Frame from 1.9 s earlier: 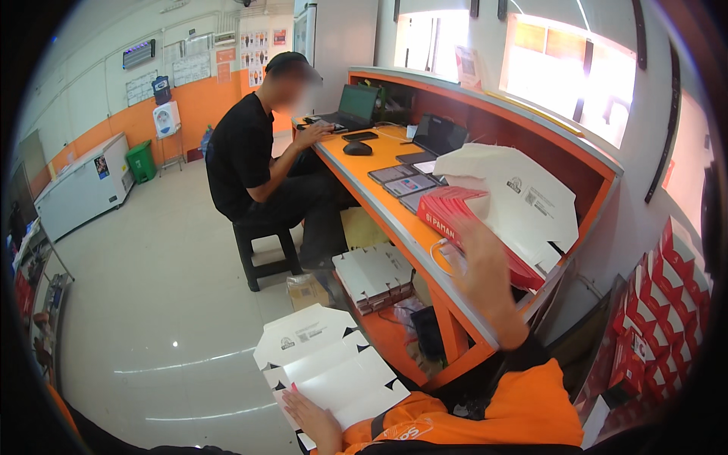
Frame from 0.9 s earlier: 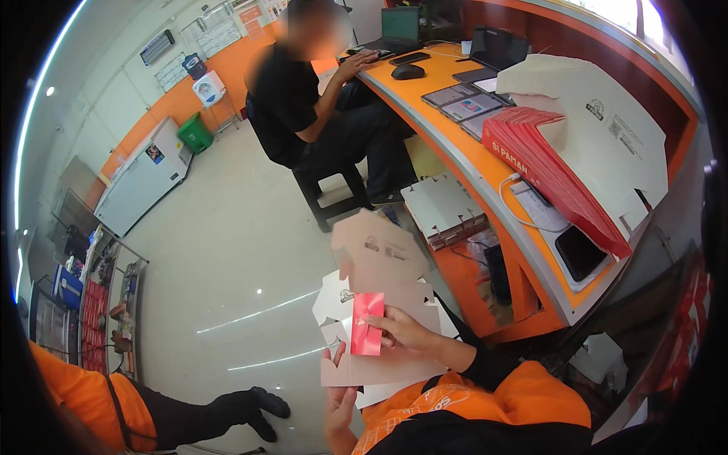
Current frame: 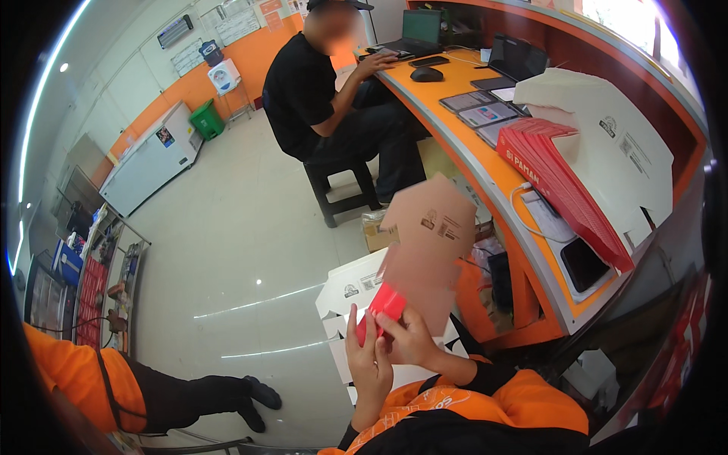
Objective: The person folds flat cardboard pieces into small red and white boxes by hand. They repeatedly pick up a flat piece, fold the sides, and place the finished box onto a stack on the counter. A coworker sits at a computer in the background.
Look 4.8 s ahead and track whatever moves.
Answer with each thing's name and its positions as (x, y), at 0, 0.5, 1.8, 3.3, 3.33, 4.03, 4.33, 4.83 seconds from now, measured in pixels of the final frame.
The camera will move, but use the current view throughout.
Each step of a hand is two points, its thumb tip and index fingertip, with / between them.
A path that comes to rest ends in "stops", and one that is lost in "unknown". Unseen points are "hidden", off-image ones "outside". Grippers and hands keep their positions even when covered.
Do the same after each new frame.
red and white cardboard box: (419, 279) (414, 291) (567, 168) (602, 173) stops
red and white cardboard box: (347, 296) (347, 296) (347, 296) (381, 328) (382, 327) (390, 328) (362, 324) (335, 349)
left hand: (380, 335)/(371, 311) (391, 353)/(361, 318) (369, 345)/(332, 327) (376, 354)/(355, 337) (379, 354)/(355, 337) (370, 347)/(360, 338) (366, 348)/(365, 335) (348, 353)/(354, 345)
right hand: (382, 317)/(376, 304) (448, 276)/(397, 286) (555, 264)/(531, 239) (663, 272)/(669, 272) (657, 266)/(662, 263) (436, 340)/(434, 324) (364, 346)/(373, 342) (368, 342)/(370, 346)

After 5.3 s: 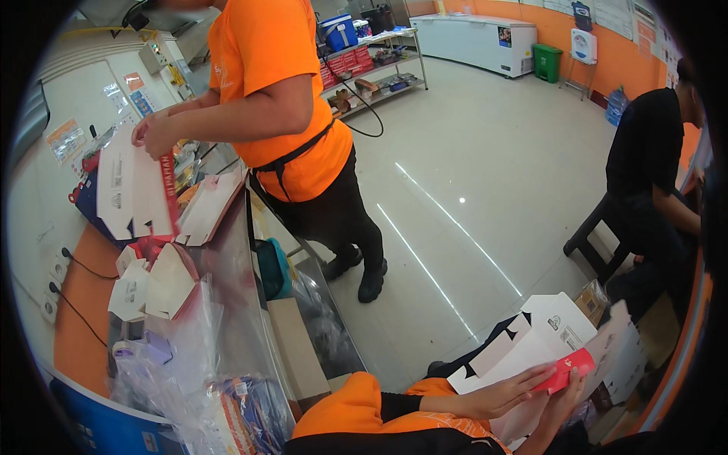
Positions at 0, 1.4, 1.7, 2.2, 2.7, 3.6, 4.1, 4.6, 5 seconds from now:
red and white cardboard box: (574, 370) (580, 390) (588, 373) (588, 362) (654, 341) hidden hidden hidden hidden
red and white cardboard box: (535, 336) (535, 336) (535, 336) (535, 336) (535, 336) (535, 336) (542, 371) (562, 369) (606, 377)
left hand: (530, 402)/(552, 368) (536, 396)/(563, 359) (540, 387)/(563, 347) (543, 387)/(563, 347) (549, 377)/(567, 342) (497, 377)/(509, 340) (508, 351)/(505, 353) (481, 379)/(508, 349) (531, 390)/(552, 373)
right hand: (579, 370)/(576, 362) (606, 410)/(608, 384) (583, 395)/(594, 383) (574, 385)/(585, 366) (601, 423)/(610, 399) unknown

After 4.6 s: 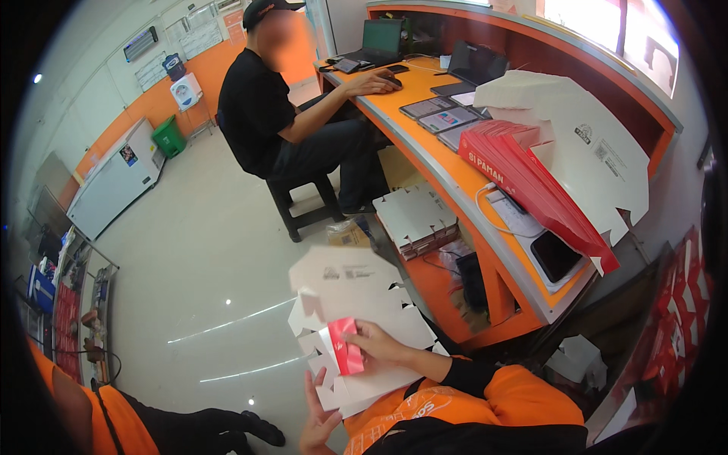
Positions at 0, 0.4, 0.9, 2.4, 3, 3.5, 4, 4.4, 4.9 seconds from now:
red and white cardboard box: (355, 324) (378, 285) (393, 282) (642, 160) (589, 183) stops
red and white cardboard box: hidden (321, 317) (321, 317) (321, 317) (358, 340) (363, 333) (374, 298) (388, 286) (385, 299)
left hand: (333, 404)/(317, 370) (361, 362)/(353, 337) (368, 361)/(335, 333) (343, 373)/(301, 368) (360, 358)/(334, 348) (308, 365)/(324, 351) (354, 375)/(339, 350) (358, 356)/(350, 332) (361, 359)/(332, 330)
right hand: (341, 335)/(340, 336) (355, 321)/(351, 310) (385, 315)/(366, 308) (597, 201)/(585, 165) (443, 316)/(436, 292) (340, 363)/(338, 359) (353, 318)/(348, 312) (354, 328)/(348, 320) (409, 310)/(375, 301)

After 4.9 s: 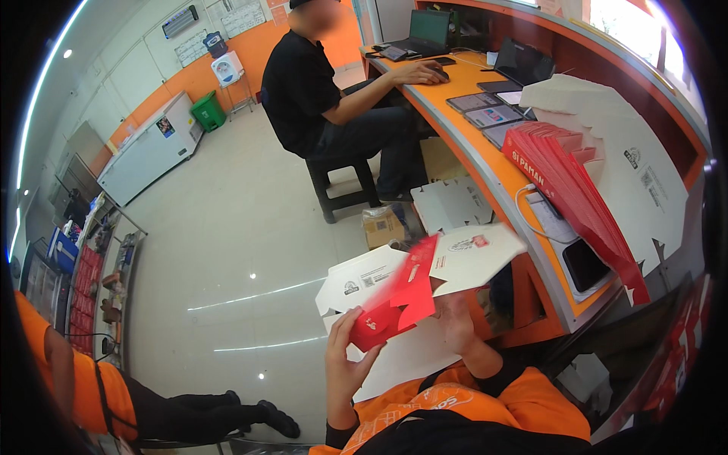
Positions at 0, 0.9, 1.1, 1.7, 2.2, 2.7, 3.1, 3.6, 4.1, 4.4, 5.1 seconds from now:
red and white cardboard box: (421, 284) (395, 271) (458, 186) (661, 199) (626, 201) (605, 182) (602, 171) stops
red and white cardboard box: (353, 290) (353, 290) (353, 290) (353, 290) (353, 290) (353, 290) (353, 290) (388, 317) (397, 297) (400, 274) (415, 268)
left hand: (383, 344)/(359, 312) (341, 325)/(340, 301) (360, 343)/(351, 308) (372, 345)/(373, 331) (366, 349)/(367, 338) (346, 352)/(324, 339) (361, 361)/(328, 346) (358, 354)/(347, 339) (370, 381)/(344, 340) (386, 352)/(368, 321) (378, 344)/(375, 314)
right hand: (439, 299)/(407, 287) (419, 323)/(399, 311) (504, 298)/(482, 277) (636, 229)/(635, 221) (675, 323)/(663, 317) (636, 271)/(614, 290) (607, 374)/(578, 371) (363, 352)/(365, 356) (381, 312)/(373, 315) (389, 315)/(380, 330) (389, 310)/(377, 323)

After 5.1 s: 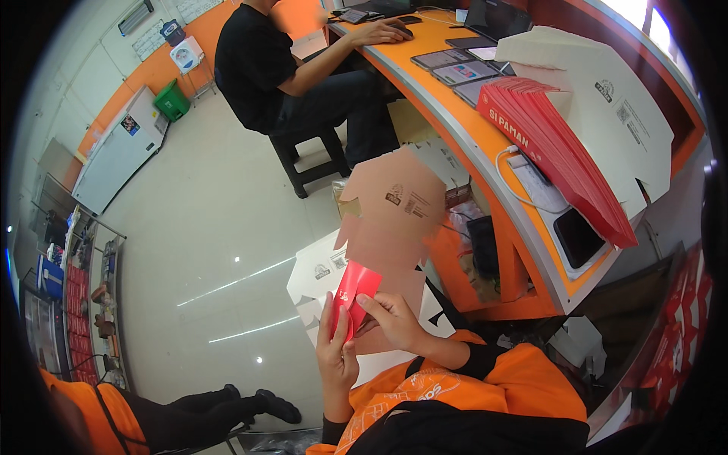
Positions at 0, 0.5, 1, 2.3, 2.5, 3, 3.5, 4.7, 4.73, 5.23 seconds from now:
red and white cardboard box: (384, 250) (380, 243) (373, 252) (603, 136) (609, 141) (601, 136) stops
red and white cardboard box: (316, 279) (316, 279) (316, 279) (316, 279) (316, 279) (367, 300) (360, 290) (391, 289) (392, 283) (393, 279)
left hand: (352, 338)/(346, 303) (354, 332)/(322, 300) (338, 324)/(301, 298) (349, 342)/(312, 330) (364, 337)/(328, 321) (331, 321)/(340, 314) (336, 375)/(323, 342) (371, 356)/(339, 318) (369, 356)/(337, 320) (367, 351)/(321, 321)
right hand: (361, 298)/(351, 312) (362, 323)/(342, 305) (356, 298)/(357, 275) (580, 150)/(570, 136) (577, 146)/(571, 128) (355, 322)/(368, 315) (340, 301)/(332, 298) (420, 278)/(382, 282) (421, 279)/(386, 278) (370, 313)/(368, 284)

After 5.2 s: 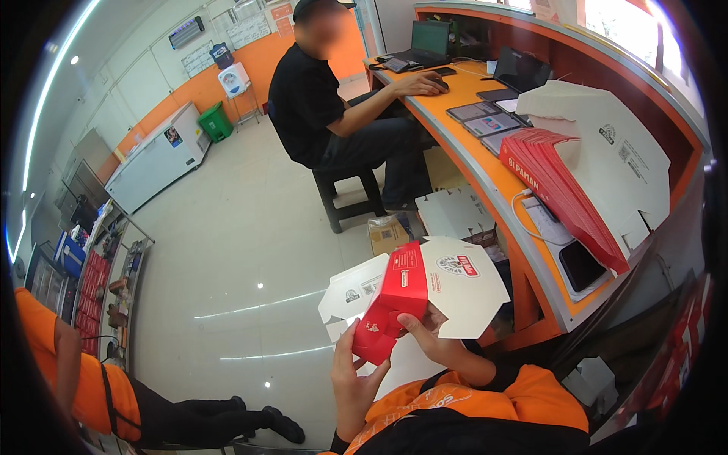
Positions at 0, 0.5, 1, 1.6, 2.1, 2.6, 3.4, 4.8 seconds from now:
red and white cardboard box: (421, 293) (406, 223) (645, 170) (608, 190) stops
red and white cardboard box: (355, 301) (355, 301) (355, 301) (355, 301) (385, 317) (381, 307) (385, 282) (410, 272)
left hand: (391, 358)/(356, 325) (343, 349)/(330, 319) (376, 367)/(336, 353) (388, 360)/(366, 338) (358, 364)/(344, 339) (373, 370)/(355, 343) (348, 378)/(337, 353) (404, 358)/(381, 319)
right hand: (399, 320)/(399, 298) (426, 305)/(409, 292) (615, 204)/(610, 177) (452, 307)/(455, 289) (364, 336)/(370, 344) (351, 342)/(357, 345) (382, 304)/(376, 309) (453, 298)/(426, 278)

